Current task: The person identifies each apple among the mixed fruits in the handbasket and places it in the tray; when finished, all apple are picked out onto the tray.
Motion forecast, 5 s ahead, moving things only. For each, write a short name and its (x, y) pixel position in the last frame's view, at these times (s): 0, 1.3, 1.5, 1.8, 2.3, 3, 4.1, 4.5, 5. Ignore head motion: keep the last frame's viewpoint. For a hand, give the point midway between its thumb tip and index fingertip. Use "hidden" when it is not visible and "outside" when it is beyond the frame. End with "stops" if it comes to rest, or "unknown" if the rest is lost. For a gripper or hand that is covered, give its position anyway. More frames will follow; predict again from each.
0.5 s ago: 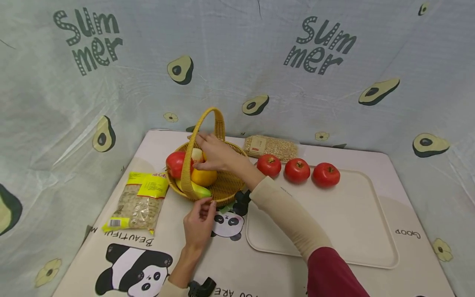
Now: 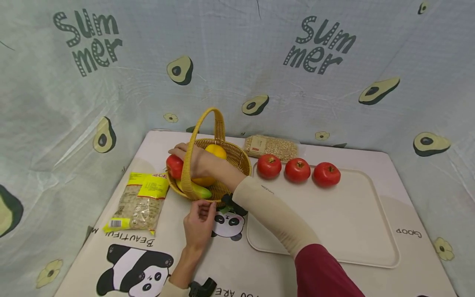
red apple: (177, 165) (183, 163) (189, 164) (200, 163) (222, 162) (257, 166) (333, 161) (352, 166) (359, 174)
right hand: (171, 164) (175, 165) (183, 165) (193, 164) (215, 162) (251, 166) (330, 158) (349, 162) (359, 170)

